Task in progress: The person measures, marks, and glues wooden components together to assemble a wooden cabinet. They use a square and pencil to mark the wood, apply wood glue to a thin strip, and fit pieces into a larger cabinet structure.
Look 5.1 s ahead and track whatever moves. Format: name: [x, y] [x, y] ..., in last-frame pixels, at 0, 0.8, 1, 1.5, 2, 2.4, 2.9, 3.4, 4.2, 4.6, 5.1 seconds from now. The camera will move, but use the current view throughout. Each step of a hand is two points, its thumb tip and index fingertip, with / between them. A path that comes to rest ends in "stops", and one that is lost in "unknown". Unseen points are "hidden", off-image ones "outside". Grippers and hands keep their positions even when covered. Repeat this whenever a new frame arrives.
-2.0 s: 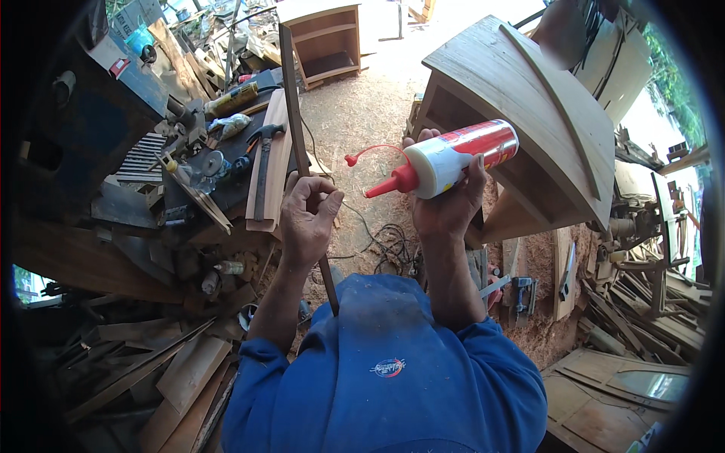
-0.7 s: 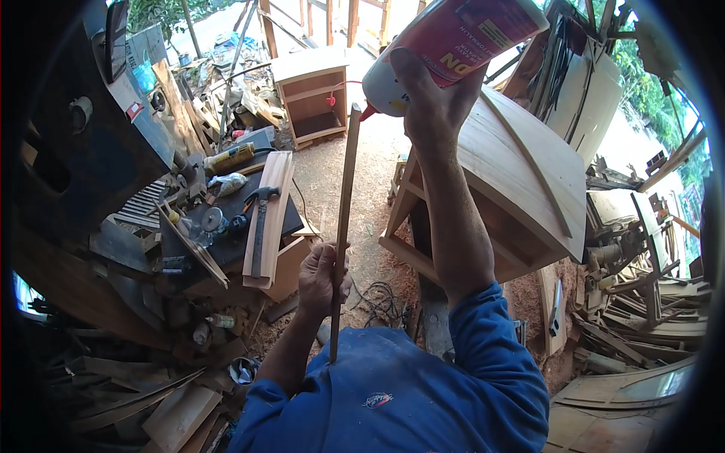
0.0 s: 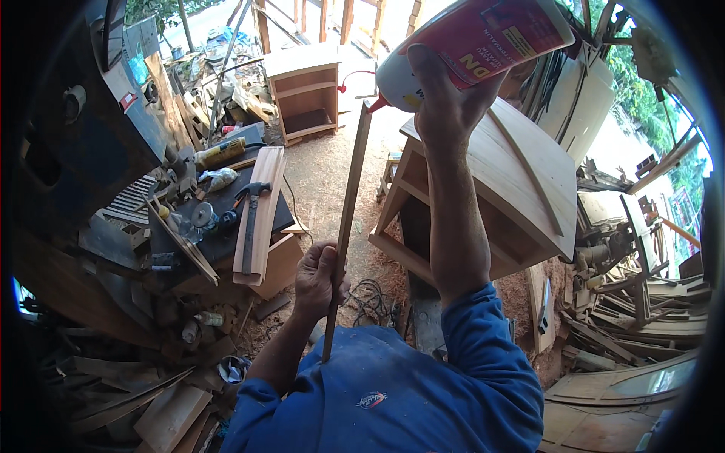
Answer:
red and white glue bottle: [467, 48] [457, 86] [457, 101] [461, 130] [460, 154] [455, 172] [443, 197] [432, 214] [414, 239] [412, 245] [423, 248]
long thin wooden strip: [346, 226] [345, 229] [348, 227] [358, 223] [361, 216] [362, 210] [364, 197] [359, 180] [345, 172] [335, 166] [329, 158]
left hand: [326, 247]/[340, 247] [326, 247]/[339, 242] [329, 245]/[342, 241] [340, 234]/[355, 228] [344, 220]/[360, 213] [346, 212]/[360, 205] [346, 200]/[362, 195] [341, 182]/[364, 175] [329, 162]/[347, 157] [320, 154]/[336, 151] [313, 149]/[323, 148]
right hand: [419, 48]/[465, 26] [416, 90]/[448, 70] [422, 101]/[452, 78] [428, 132]/[463, 99] [433, 156]/[470, 118] [430, 177]/[469, 133] [422, 209]/[461, 145] [417, 231]/[443, 161] [404, 268]/[414, 195] [409, 277]/[411, 207] [422, 275]/[423, 211]

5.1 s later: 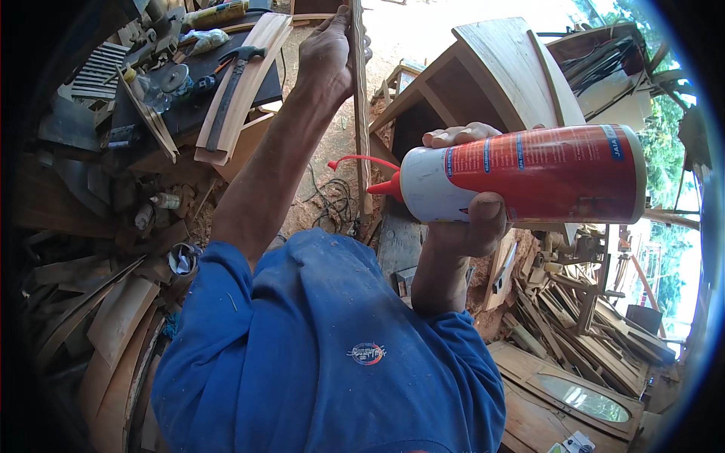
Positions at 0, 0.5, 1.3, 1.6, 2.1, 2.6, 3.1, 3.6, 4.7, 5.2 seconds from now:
red and white glue bottle: [515, 177] [514, 184] [230, 65] [201, 57] [206, 45] [204, 44] stops
long thin wooden strip: [358, 28] [338, 12] [99, 101] [91, 116] [93, 103] [100, 133] [76, 165] [76, 175] [134, 61] [514, 364]
small round tin can: [174, 78] [174, 78] [174, 78] [174, 78] [174, 78] [174, 78] [174, 78] [181, 76] [269, 123] [392, 405]
left hand: [341, 12]/[355, 15] outside/[334, 3] [88, 128]/[101, 110] [87, 173]/[96, 157] [88, 165]/[96, 154] [105, 172]/[110, 162] [89, 194]/[94, 181] [88, 201]/[93, 188] [133, 102]/[152, 83] [526, 371]/[531, 357]
right hand: [491, 212]/[492, 125] [498, 214]/[497, 138] [249, 45]/[222, 61] [215, 40]/[198, 46] [217, 35]/[204, 36] [221, 39]/[204, 42] [194, 95]/[199, 72] [189, 90]/[179, 73] [260, 147]/[264, 124] [376, 389]/[395, 403]

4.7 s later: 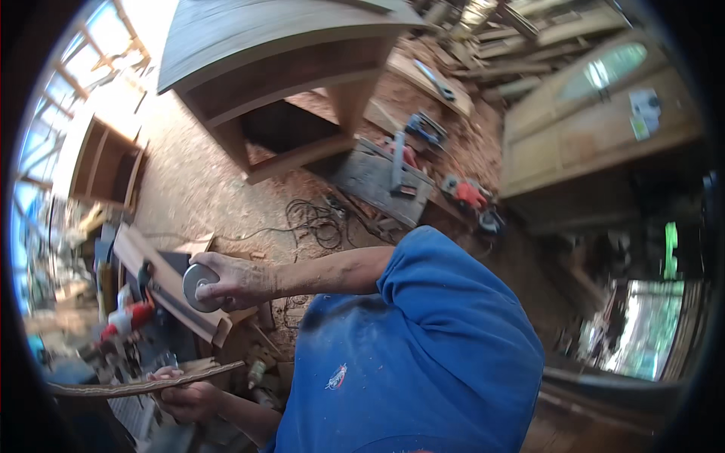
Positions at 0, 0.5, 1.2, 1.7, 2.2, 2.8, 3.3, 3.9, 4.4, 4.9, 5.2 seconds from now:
long thin wooden strip: [130, 388] [518, 158] [600, 195] [614, 217] [608, 237] [626, 271] [634, 269] [614, 274] [535, 297] [496, 310] [444, 275]
small round tin can: [202, 287] [506, 264] [567, 308] [598, 295] [590, 343] [536, 407] hidden hidden hidden hidden hidden
left hand: [160, 396]/[148, 375] [532, 150]/[522, 137] [595, 209]/[590, 202] [611, 225]/[608, 220] [604, 244]/[603, 240] [622, 275]/[623, 272] [628, 277]/[628, 274] [613, 279]/[612, 275] [532, 310]/[529, 305] [469, 323]/[469, 319] [416, 292]/[413, 289]
right hand: [220, 296]/[202, 292] [484, 269]/[506, 261] [557, 305]/[567, 306] [593, 292]/[599, 297] [589, 343]/[590, 350] [537, 405]/[535, 413] [540, 383]/[539, 391] [561, 319]/[561, 322] [587, 246]/[590, 242] [528, 283]/[526, 281] [484, 242]/[481, 236]

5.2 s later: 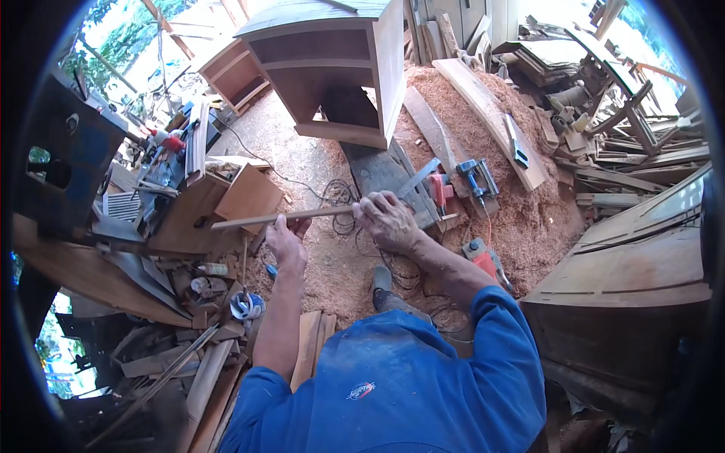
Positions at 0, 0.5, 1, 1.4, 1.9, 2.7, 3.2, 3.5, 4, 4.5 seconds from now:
long thin wooden strip: [304, 214] [313, 86] [331, 69] [340, 66] [336, 62] [336, 61] [336, 63] [336, 61] [337, 60] [342, 60]
left hand: [282, 215]/[286, 215] [323, 94]/[327, 75] [335, 74]/[352, 66] [348, 74]/[359, 67] [347, 70]/[358, 61] stops
right hand: [368, 221]/[360, 204] [347, 101]/[343, 85] [350, 81]/[350, 71] [354, 77]/[356, 72] [356, 73]/[357, 68] [355, 72]/[356, 66] [380, 69]/[385, 64] [386, 68]/[391, 66] stops

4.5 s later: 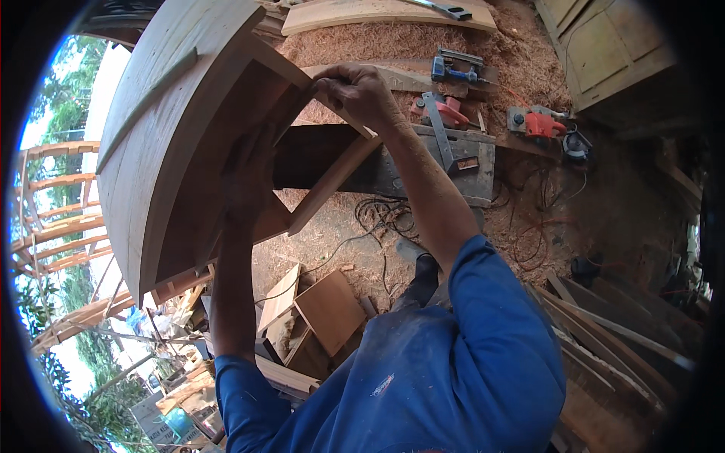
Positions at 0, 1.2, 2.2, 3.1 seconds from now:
long thin wooden strip: [258, 153] [259, 157] [258, 144] [269, 125]
left hand: [272, 149]/[269, 127] [285, 147]/[290, 117] [295, 103]/[293, 100] [292, 112]/[295, 95]
right hand: [321, 81]/[316, 81] [341, 77]/[335, 77] [343, 56]/[342, 53] [355, 55]/[347, 53]

